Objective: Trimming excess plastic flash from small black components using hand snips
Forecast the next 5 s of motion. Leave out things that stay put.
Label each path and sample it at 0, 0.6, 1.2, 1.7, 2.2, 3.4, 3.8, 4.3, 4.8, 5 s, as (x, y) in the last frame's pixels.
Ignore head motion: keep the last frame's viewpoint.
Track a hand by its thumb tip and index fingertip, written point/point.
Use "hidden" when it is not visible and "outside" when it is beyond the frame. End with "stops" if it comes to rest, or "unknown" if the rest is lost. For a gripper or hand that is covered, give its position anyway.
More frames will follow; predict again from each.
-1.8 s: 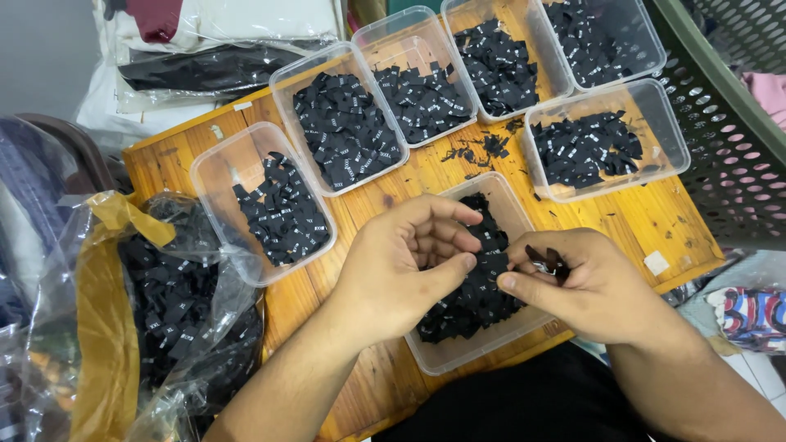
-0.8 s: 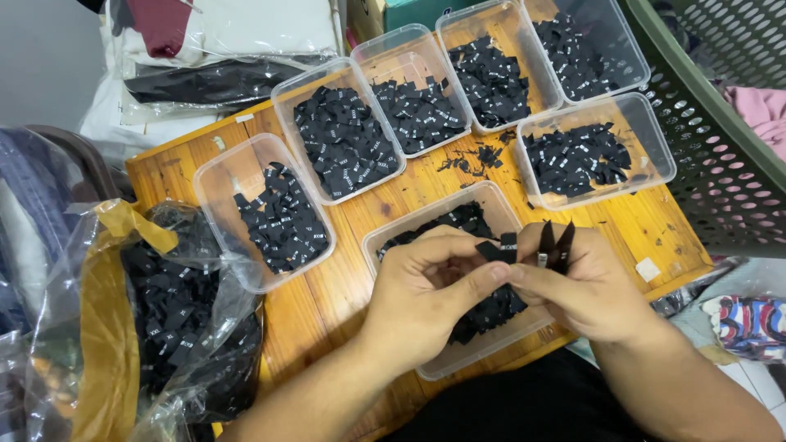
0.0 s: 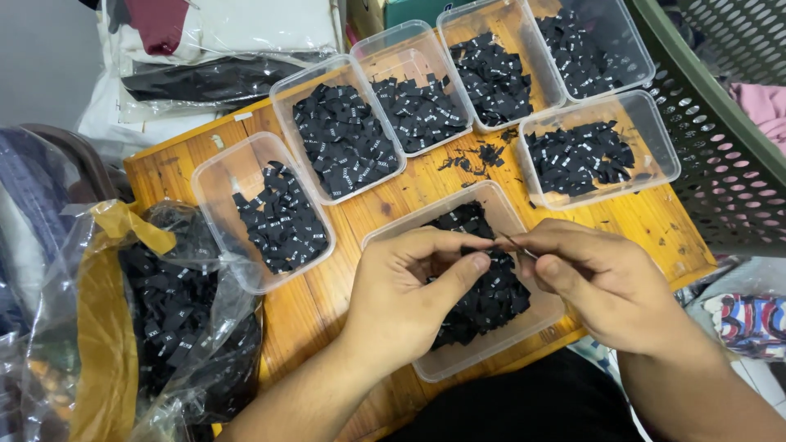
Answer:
black hand snips: (526, 252) (521, 253) (514, 260) (522, 267) (522, 266) (524, 268) (526, 270) (525, 264) (524, 268) (523, 251)
left hand: (486, 261)/(495, 243) (482, 257)/(485, 239) (480, 252)/(484, 253) (477, 255)/(481, 250) (477, 257)/(482, 251) (478, 256)/(481, 256) (483, 260)/(490, 263) (478, 256)/(485, 253) (480, 258)/(484, 259) (484, 260)/(488, 251)
right hand: (544, 265)/(508, 242) (540, 269)/(524, 257) (531, 277)/(515, 263) (524, 279)/(512, 259) (522, 279)/(517, 257) (521, 282)/(516, 259) (521, 283)/(516, 260) (532, 278)/(523, 258) (524, 278)/(520, 260) (541, 273)/(533, 257)

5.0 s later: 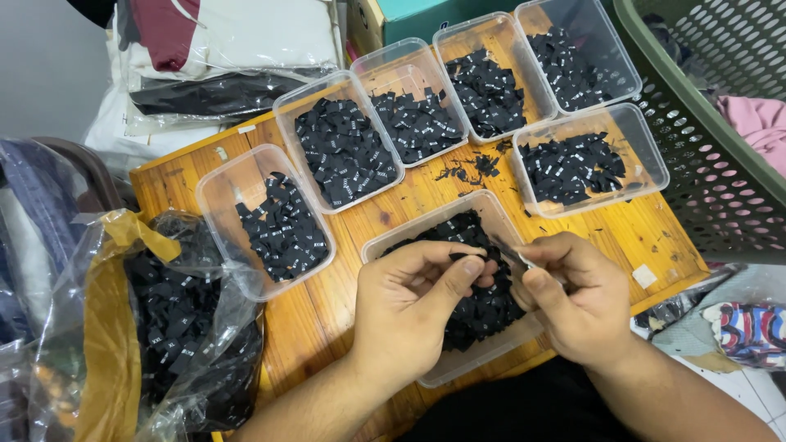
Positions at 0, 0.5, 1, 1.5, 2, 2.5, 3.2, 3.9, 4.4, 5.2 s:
black hand snips: (516, 257) (532, 254) (528, 224) (517, 235) (616, 192) (592, 211) (530, 252) (624, 83) (544, 223) (509, 222)
small black label with white print: (463, 257) (486, 260) (499, 258) (498, 264) hidden hidden hidden hidden hidden hidden
small black label with white print: hidden hidden hidden hidden hidden hidden (487, 272) hidden hidden (466, 236)
left hand: (478, 264)/(482, 256) (480, 265)/(495, 246) (458, 258)/(490, 251) (488, 265)/(485, 265) (448, 269)/(460, 253) (443, 281)/(443, 293) (484, 280)/(480, 280) (448, 255)/(484, 232) (421, 221)/(478, 200) (475, 253)/(468, 217)
right hand: (534, 277)/(526, 262) (503, 266)/(508, 249) (517, 252)/(524, 256) (509, 256)/(500, 254) (592, 209)/(569, 213) (566, 226)/(544, 228) (498, 272)/(494, 265) (595, 81)/(596, 87) (500, 232)/(490, 204) (471, 228)/(472, 226)

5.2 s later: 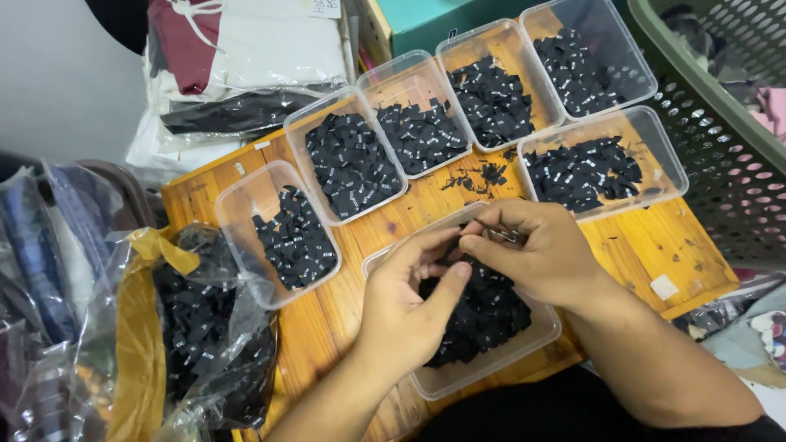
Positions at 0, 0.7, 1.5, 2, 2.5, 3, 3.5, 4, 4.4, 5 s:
black hand snips: (504, 235) (477, 243) (472, 275) (471, 276) (469, 277) (471, 278) (485, 264) (473, 275) (471, 275) (520, 256)
small black label with white print: (459, 249) (426, 239) (436, 261) (441, 261) (441, 263) (442, 266) (443, 257) (444, 263) (444, 264) (477, 274)
left hand: (466, 267)/(460, 231) (423, 244)/(428, 240) (433, 267)/(435, 260) (437, 270)/(439, 265) (437, 272)/(440, 267) (437, 273)/(440, 271) (438, 268)/(443, 258) (439, 269)/(444, 267) (439, 271)/(444, 268) (464, 287)/(466, 252)
right hand: (466, 241)/(468, 239) (487, 250)/(461, 251) (480, 292)/(471, 273) (482, 292)/(469, 273) (480, 292)/(468, 272) (480, 295)/(470, 277) (498, 276)/(481, 266) (484, 290)/(472, 280) (484, 290)/(473, 275) (501, 275)/(500, 243)

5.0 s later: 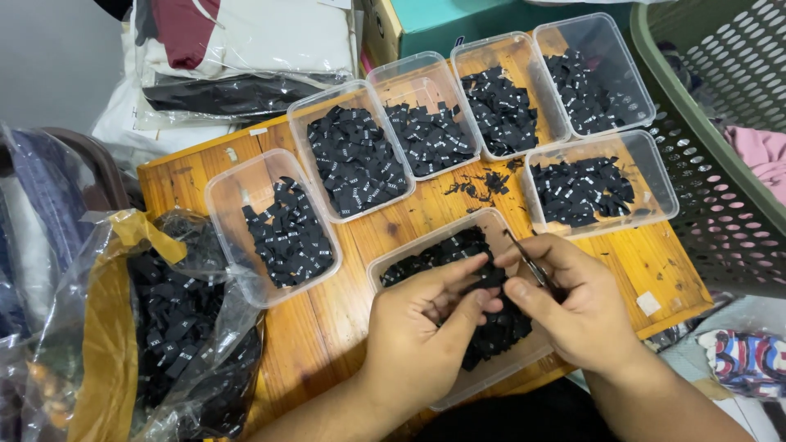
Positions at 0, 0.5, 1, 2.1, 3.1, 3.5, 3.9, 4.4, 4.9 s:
black hand snips: (534, 266) (539, 245) (527, 274) (538, 283) (489, 300) (487, 304) (488, 304) (488, 303) (492, 295)
small black label with white print: (494, 282) (495, 272) (459, 282) (497, 300) (456, 281) (461, 289) stops
left hand: (485, 295)/(488, 259) (492, 296)/(480, 267) (470, 285)/(459, 287) (497, 311)/(490, 265) (459, 287)/(459, 284) (459, 294)/(461, 292) stops
right hand: (514, 285)/(514, 252) (518, 261)/(529, 285) (549, 270)/(493, 269) (508, 298)/(507, 295) (501, 321)/(475, 308) (493, 320)/(478, 311) (491, 321)/(477, 311) (491, 320)/(477, 309) (503, 308)/(488, 318)

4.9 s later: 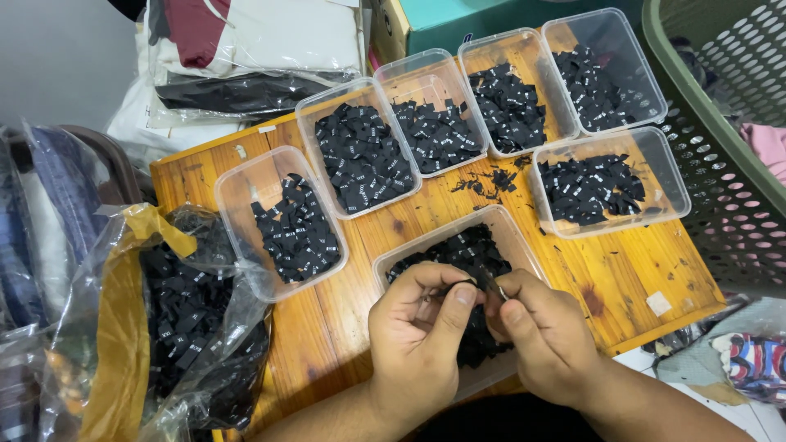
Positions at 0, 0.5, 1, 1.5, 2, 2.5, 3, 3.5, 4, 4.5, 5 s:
black hand snips: (497, 291) (491, 295) (536, 276) (563, 265) (657, 211) (642, 199) (602, 172) (595, 166) (617, 167) (620, 173) (644, 156)
small black label with white print: (468, 281) (467, 280) (499, 286) hidden hidden hidden hidden hidden hidden hidden hidden
left hand: (465, 289)/(467, 284) (465, 289)/(465, 281) (492, 293)/(495, 284) (499, 294)/(501, 266) (454, 290)/(459, 290) (444, 289)/(467, 283) (446, 292)/(467, 291) stops
right hand: (509, 304)/(494, 314) (497, 309)/(486, 312) (515, 296)/(506, 279) (535, 277)/(536, 285) (622, 205)/(616, 217) (627, 196)/(620, 183) (597, 180)/(603, 180) (596, 183)/(608, 182) (608, 187)/(606, 181) (599, 185)/(601, 175) (617, 168)/(626, 157)

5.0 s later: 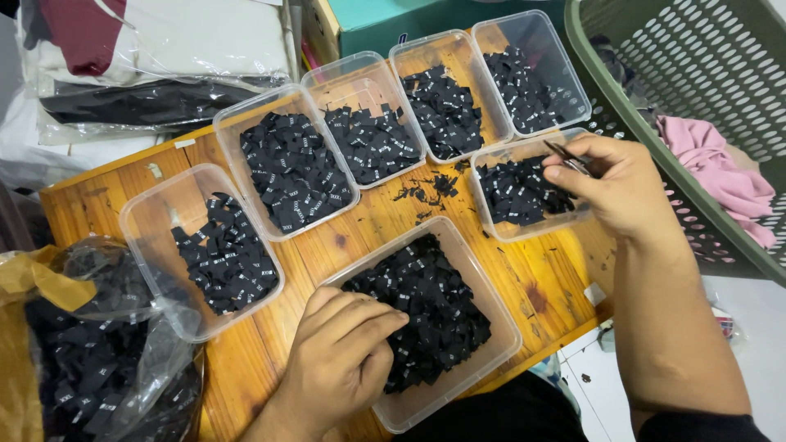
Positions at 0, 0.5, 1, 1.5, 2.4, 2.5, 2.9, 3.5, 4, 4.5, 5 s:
black hand snips: (570, 160) (550, 151) (363, 168) (401, 204) (365, 246) (370, 244) (352, 185) (405, 189) (450, 253) (481, 192) (512, 186)
large clear plastic tub of black labels: (415, 323) (415, 323) (422, 323) (444, 326) (422, 369) (424, 367) (429, 353) (422, 314) (422, 299) stops
left hand: (377, 324)/(403, 324) (344, 320)/(366, 312) (323, 326)/(354, 321) (341, 328)/(369, 321) (326, 333)/(351, 333) (326, 332)/(351, 331) (323, 330)/(345, 333) (308, 307)/(330, 305) (301, 303)/(332, 300) (325, 305)/(349, 307) (381, 269)/(395, 255)
right hand: (547, 173)/(553, 161) (524, 161)/(526, 148) (342, 176)/(334, 174) (386, 216)/(376, 210) (382, 246)/(376, 226) (386, 249)/(375, 233) (341, 196)/(337, 187) (380, 194)/(360, 184) (434, 268)/(422, 239) (454, 192)/(448, 183) (488, 186)/(477, 182)

